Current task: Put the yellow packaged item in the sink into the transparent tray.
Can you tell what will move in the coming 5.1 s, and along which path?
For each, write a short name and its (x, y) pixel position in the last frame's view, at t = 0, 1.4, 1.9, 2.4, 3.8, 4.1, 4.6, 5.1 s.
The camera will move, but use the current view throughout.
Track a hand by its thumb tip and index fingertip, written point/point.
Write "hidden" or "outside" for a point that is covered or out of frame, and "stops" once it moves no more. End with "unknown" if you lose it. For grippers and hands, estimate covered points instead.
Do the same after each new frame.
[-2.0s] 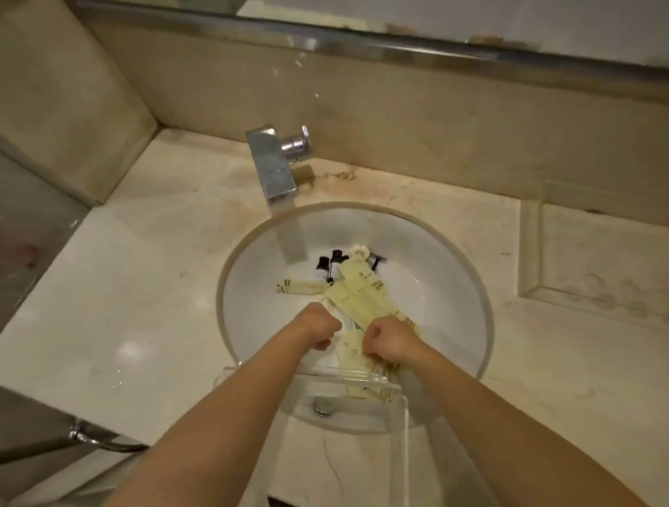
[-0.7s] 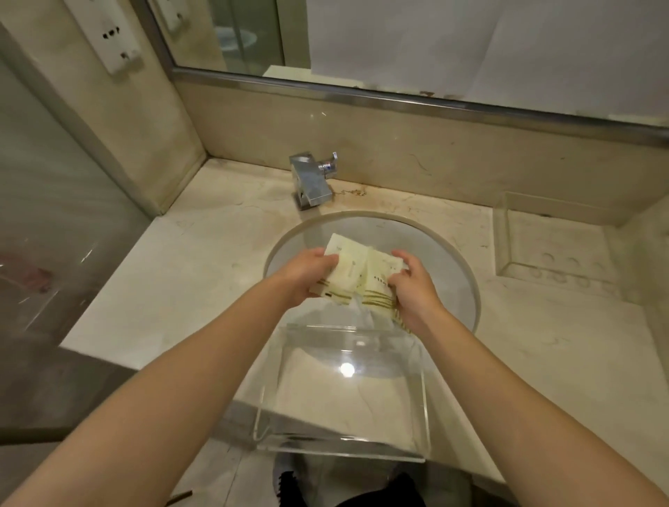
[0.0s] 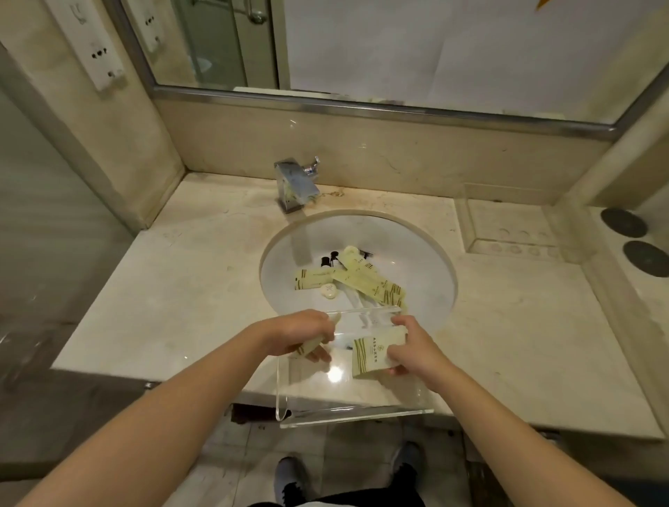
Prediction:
pale yellow square packet: (311, 343) (317, 401) stops
pale yellow square packet: (377, 351) (371, 392) stops
yellow square packet: (314, 278) (314, 278) (314, 278) (314, 278) (311, 257) (320, 257) (356, 256) (364, 303)
yellow square packet: (355, 261) (355, 261) (355, 261) (355, 261) (368, 246) (352, 248) (359, 231) (362, 329)
left hand: (335, 338)/(330, 339) (333, 400)/(337, 358) (330, 378)/(331, 369) (337, 306)/(335, 294) (292, 264)/(298, 259) (312, 267)/(312, 259) (361, 274)/(343, 260) (348, 309)/(353, 291)
right hand: (390, 352)/(389, 325) (367, 382)/(356, 361) (373, 378)/(363, 365) (361, 314)/(359, 308) (382, 247)/(384, 237) (363, 256)/(359, 248) (359, 269)/(347, 249) (388, 281)/(386, 269)

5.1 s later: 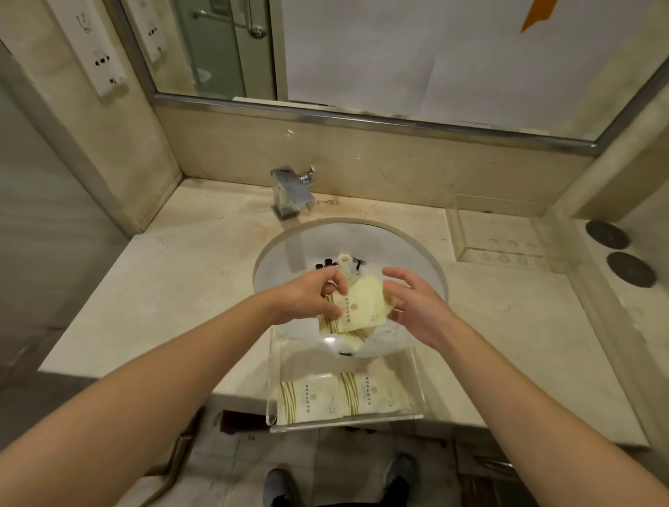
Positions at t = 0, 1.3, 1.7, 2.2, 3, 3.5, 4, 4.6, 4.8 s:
yellow square packet: (355, 307) (312, 401) stops
yellow square packet: (353, 333) (368, 394) stops
long yellow packet: (359, 291) (359, 291) (359, 291) (359, 291) (363, 289) (364, 282) (361, 258) (345, 273) (338, 289)
left hand: (340, 313)/(345, 295) (306, 402)/(315, 372) (328, 382)/(330, 355) (353, 285)/(344, 285) (374, 297)/(366, 301) (359, 288)/(362, 284) (358, 272)/(366, 266) (328, 282)/(339, 271) (319, 300)/(328, 287)
right hand: (379, 286)/(377, 274) (363, 395)/(355, 369) (353, 369)/(356, 357) (391, 296)/(393, 302) (373, 310)/(374, 300) (359, 294)/(372, 289) (362, 271)/(370, 259) (376, 261)/(376, 245) (374, 283)/(376, 271)

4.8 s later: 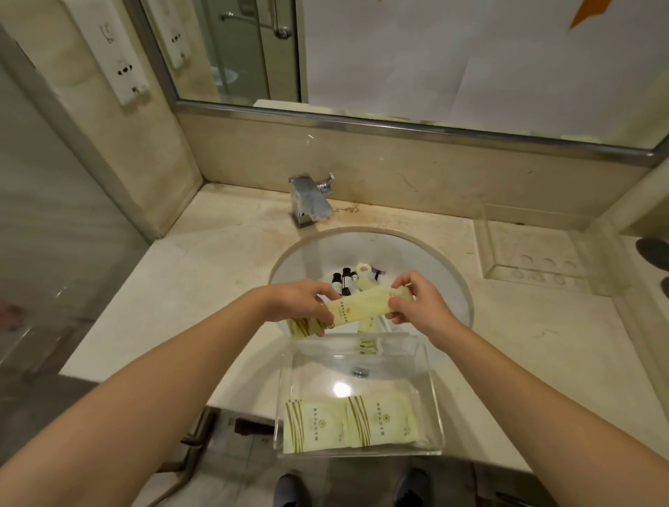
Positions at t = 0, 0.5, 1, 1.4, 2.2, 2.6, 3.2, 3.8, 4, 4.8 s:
long yellow packet: (353, 308) (371, 362) (345, 386) (345, 386) hidden hidden hidden hidden hidden hidden
long yellow packet: hidden (324, 343) (342, 356) (349, 365) (346, 382) (346, 386) stops
narrow yellow packet: (368, 326) (368, 326) (368, 326) (368, 326) (368, 326) (368, 326) (368, 326) (368, 326) (368, 326) (373, 308)
left hand: (333, 320)/(343, 306) (298, 342)/(324, 336) (304, 349)/(323, 345) (315, 361)/(332, 353) (312, 385)/(323, 364) (326, 400)/(322, 373) (310, 420)/(332, 372) (351, 320)/(348, 320) (359, 306)/(357, 307) (385, 327)/(374, 320)
right hand: (393, 303)/(394, 291) (407, 347)/(404, 339) (383, 376)/(380, 369) (387, 350)/(381, 346) (378, 376)/(371, 367) (371, 376)/(369, 366) (379, 375)/(371, 372) (408, 311)/(404, 316) (414, 309)/(409, 312) (403, 319)/(397, 316)

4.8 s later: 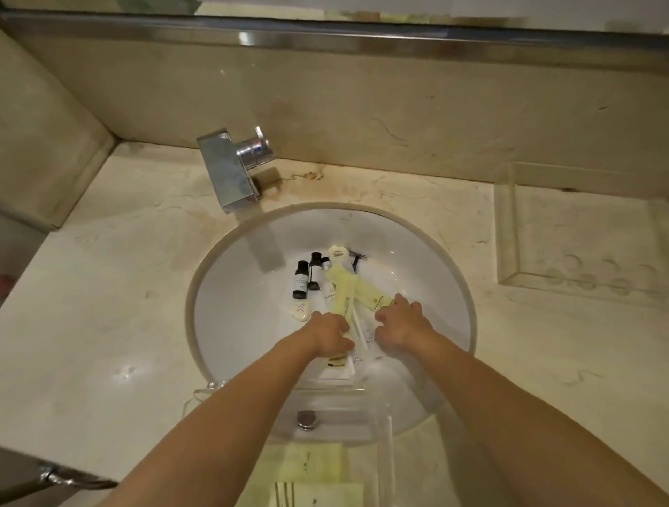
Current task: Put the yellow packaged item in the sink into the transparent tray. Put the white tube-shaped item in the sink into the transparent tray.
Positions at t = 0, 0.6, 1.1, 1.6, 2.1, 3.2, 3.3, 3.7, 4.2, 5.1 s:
narrow yellow packet: (342, 314) (332, 303) (297, 303) hidden hidden hidden hidden hidden hidden hidden
narrow yellow packet: (366, 293) (368, 307) (359, 286) (300, 338) (283, 379) (285, 417) (282, 417) (280, 417) (288, 422) (288, 422)
left hand: (353, 343)/(345, 327) (320, 330)/(316, 306) (280, 317)/(272, 324) (254, 364)/(278, 352) (222, 407)/(251, 392) (226, 434)/(215, 404) (224, 435)/(212, 407) (225, 437)/(219, 409) (256, 364)/(249, 365) (354, 332)/(351, 321)
right hand: (382, 329)/(376, 319) (382, 323)/(374, 325) (337, 320)/(332, 310) (279, 373)/(280, 365) (341, 354)/(348, 337) (343, 422)/(349, 413) (337, 422)/(341, 416) (346, 419)/(334, 426) (377, 359)/(371, 362) (367, 340)/(364, 329)

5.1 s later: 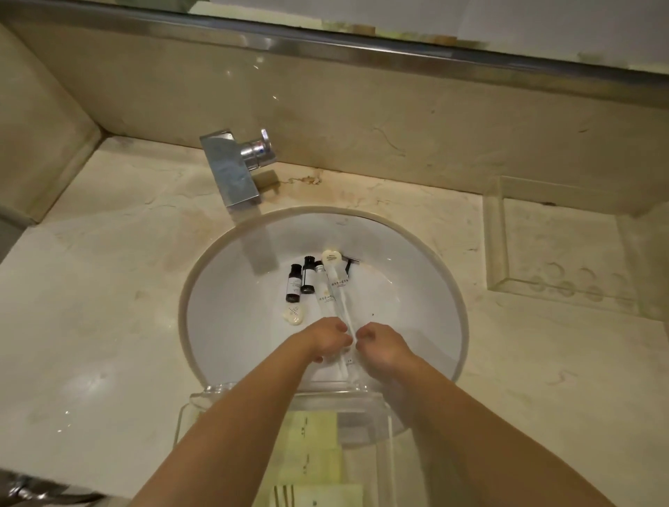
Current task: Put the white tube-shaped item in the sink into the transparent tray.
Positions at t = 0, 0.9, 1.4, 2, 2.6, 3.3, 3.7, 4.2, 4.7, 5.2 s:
white wrapped toothbrush packets: (341, 316) (343, 296) (320, 297) (255, 432) (281, 435) (277, 440) (268, 445) stops
left hand: (349, 335)/(345, 325) (345, 304)/(351, 298) (315, 276)/(331, 284) (270, 447)/(271, 437) (219, 426)/(220, 409) (229, 416)/(218, 406) (222, 414)/(232, 399) (228, 453)/(229, 407) (230, 439)/(213, 422) (210, 375)/(197, 383)
right hand: (362, 343)/(357, 333) (349, 320)/(344, 316) (326, 328)/(314, 318) (322, 382)/(320, 358) (353, 417)/(348, 421) (350, 427)/(367, 403) (338, 442)/(347, 410) (337, 432)/(344, 416) (343, 425)/(353, 424) (344, 395)/(346, 390)

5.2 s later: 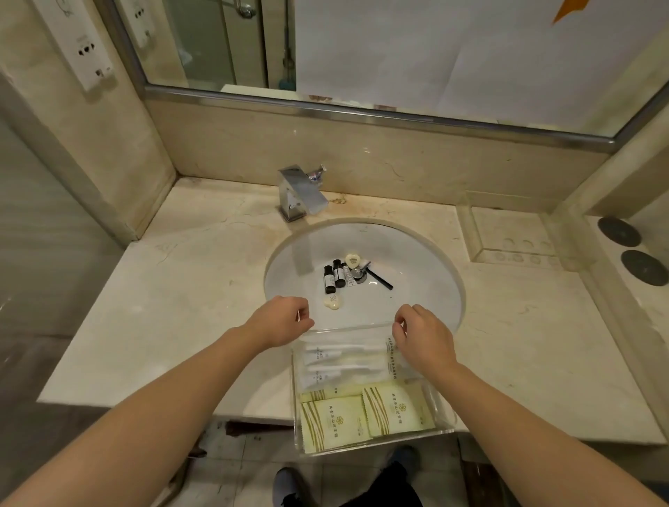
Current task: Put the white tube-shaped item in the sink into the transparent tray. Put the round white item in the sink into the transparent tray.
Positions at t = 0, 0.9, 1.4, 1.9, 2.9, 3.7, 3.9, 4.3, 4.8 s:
round white soap: (332, 301) (332, 301) (337, 302) (335, 303) (346, 306) (329, 393) (328, 405) (324, 431) (324, 428)
round white soap: (352, 260) (352, 260) (354, 256) (355, 266) (367, 303) (353, 390) (353, 398) (350, 427) (349, 424)
left hand: (309, 319)/(301, 324) (332, 295)/(332, 289) (332, 302)/(337, 294) (338, 308)/(333, 300) (343, 310)/(347, 293) (326, 390)/(322, 377) (323, 409)/(332, 390) (322, 427)/(329, 411) (323, 430)/(324, 407)
right hand: (400, 320)/(399, 320) (362, 289)/(359, 277) (349, 273)/(341, 259) (357, 268)/(357, 259) (369, 299)/(362, 292) (356, 384)/(350, 378) (351, 392)/(348, 387) (352, 423)/(348, 414) (351, 428)/(347, 408)

